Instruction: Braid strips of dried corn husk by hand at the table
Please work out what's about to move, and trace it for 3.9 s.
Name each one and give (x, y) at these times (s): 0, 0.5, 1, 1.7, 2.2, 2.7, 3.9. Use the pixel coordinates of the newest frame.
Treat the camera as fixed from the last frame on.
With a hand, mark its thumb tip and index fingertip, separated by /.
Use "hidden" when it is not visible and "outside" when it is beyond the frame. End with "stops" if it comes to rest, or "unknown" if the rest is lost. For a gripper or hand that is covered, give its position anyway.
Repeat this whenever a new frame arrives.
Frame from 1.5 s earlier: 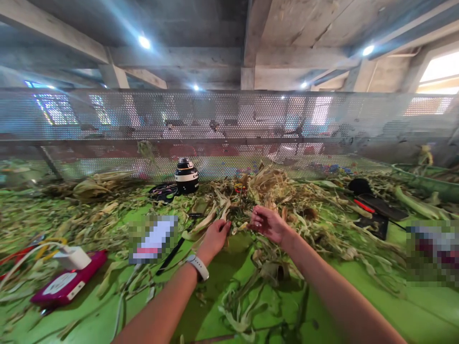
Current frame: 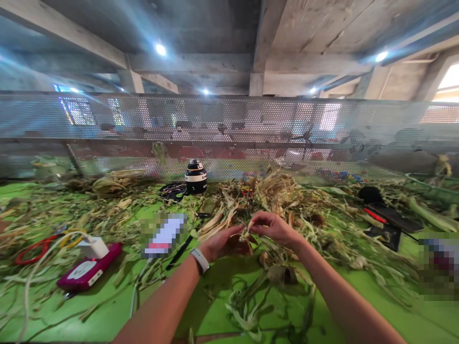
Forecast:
corn husk braid strips: (246, 231) (251, 221) (249, 222) stops
left hand: (244, 225)/(251, 235) (253, 229)/(248, 231) (252, 230)/(252, 229) (253, 231)/(253, 235) (256, 233)/(258, 236) (252, 226)/(249, 233) (256, 233)/(258, 234)
right hand: (250, 229)/(252, 228) (261, 207)/(264, 215) (251, 217)/(258, 230) (247, 221)/(254, 232) (249, 223)/(256, 233) (250, 217)/(256, 229) (251, 218)/(255, 231)

